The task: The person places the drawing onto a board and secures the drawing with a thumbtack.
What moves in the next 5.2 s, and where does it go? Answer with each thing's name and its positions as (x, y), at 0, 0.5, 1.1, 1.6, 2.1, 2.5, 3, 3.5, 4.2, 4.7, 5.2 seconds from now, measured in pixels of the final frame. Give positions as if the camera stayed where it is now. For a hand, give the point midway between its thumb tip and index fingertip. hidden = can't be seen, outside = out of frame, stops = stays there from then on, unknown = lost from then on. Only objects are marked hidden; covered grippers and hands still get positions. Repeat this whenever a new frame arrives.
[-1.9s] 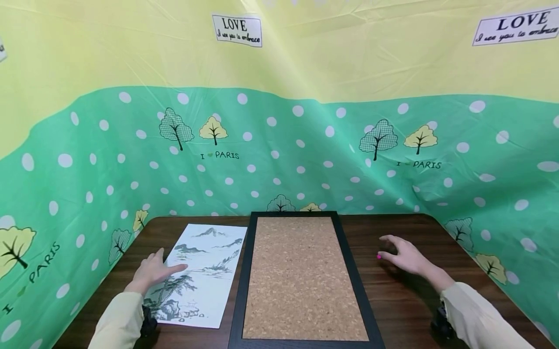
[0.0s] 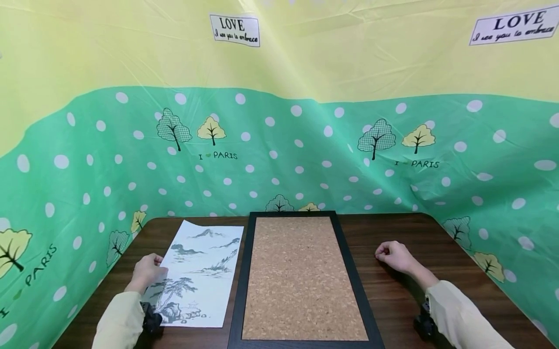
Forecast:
ink landscape drawing on white paper: (200, 271) (195, 271) (192, 254) (217, 244) (268, 249) (290, 263) (297, 272) stops
pink thumbtack: hidden hidden hidden hidden hidden hidden hidden hidden hidden (364, 248) (355, 231)
left hand: (169, 269) (167, 265) (162, 250) (190, 246) (238, 246) (262, 256) (268, 260) (271, 263) (263, 262) (252, 264) (253, 268)

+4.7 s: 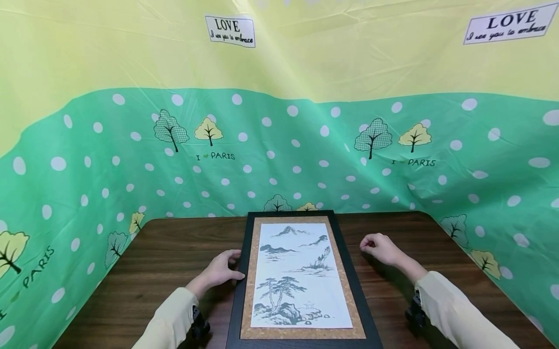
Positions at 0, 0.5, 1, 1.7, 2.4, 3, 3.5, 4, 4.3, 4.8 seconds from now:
pink thumbtack: (362, 247) (353, 230) (333, 222) (299, 221) (291, 227) stops
right hand: (371, 249) (362, 232) (342, 222) (309, 223) (299, 228) (299, 226) (300, 227) (300, 225) (302, 224) (314, 228)

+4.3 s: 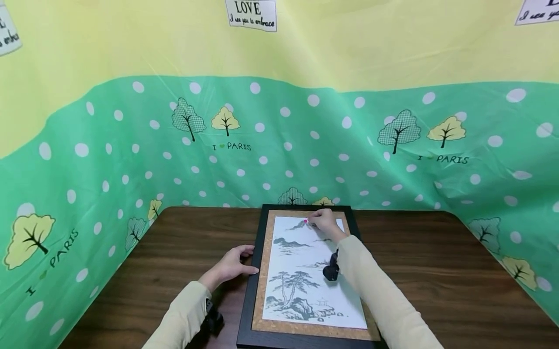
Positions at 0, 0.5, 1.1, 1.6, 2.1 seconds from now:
right hand: (318, 219) (331, 224) (365, 225) (388, 235) (398, 243)

